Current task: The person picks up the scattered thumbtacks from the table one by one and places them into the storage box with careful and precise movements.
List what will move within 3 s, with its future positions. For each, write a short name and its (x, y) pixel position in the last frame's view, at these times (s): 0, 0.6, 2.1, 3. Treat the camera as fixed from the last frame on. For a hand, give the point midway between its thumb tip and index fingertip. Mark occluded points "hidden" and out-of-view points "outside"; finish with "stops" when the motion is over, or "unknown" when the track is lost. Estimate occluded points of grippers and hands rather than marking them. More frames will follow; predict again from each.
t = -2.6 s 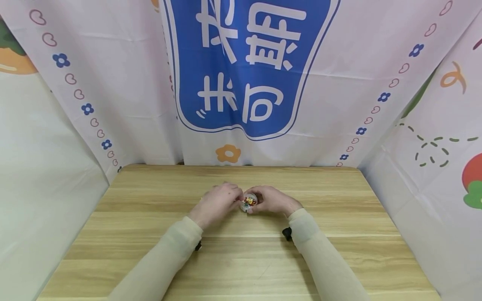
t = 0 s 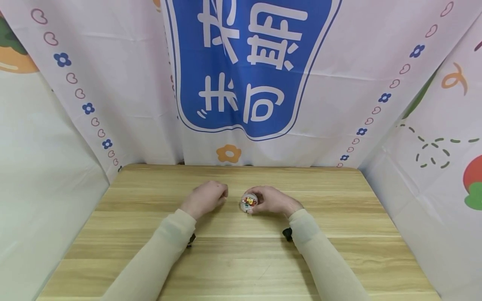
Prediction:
left hand: (220, 198) (237, 198) (192, 235) unknown

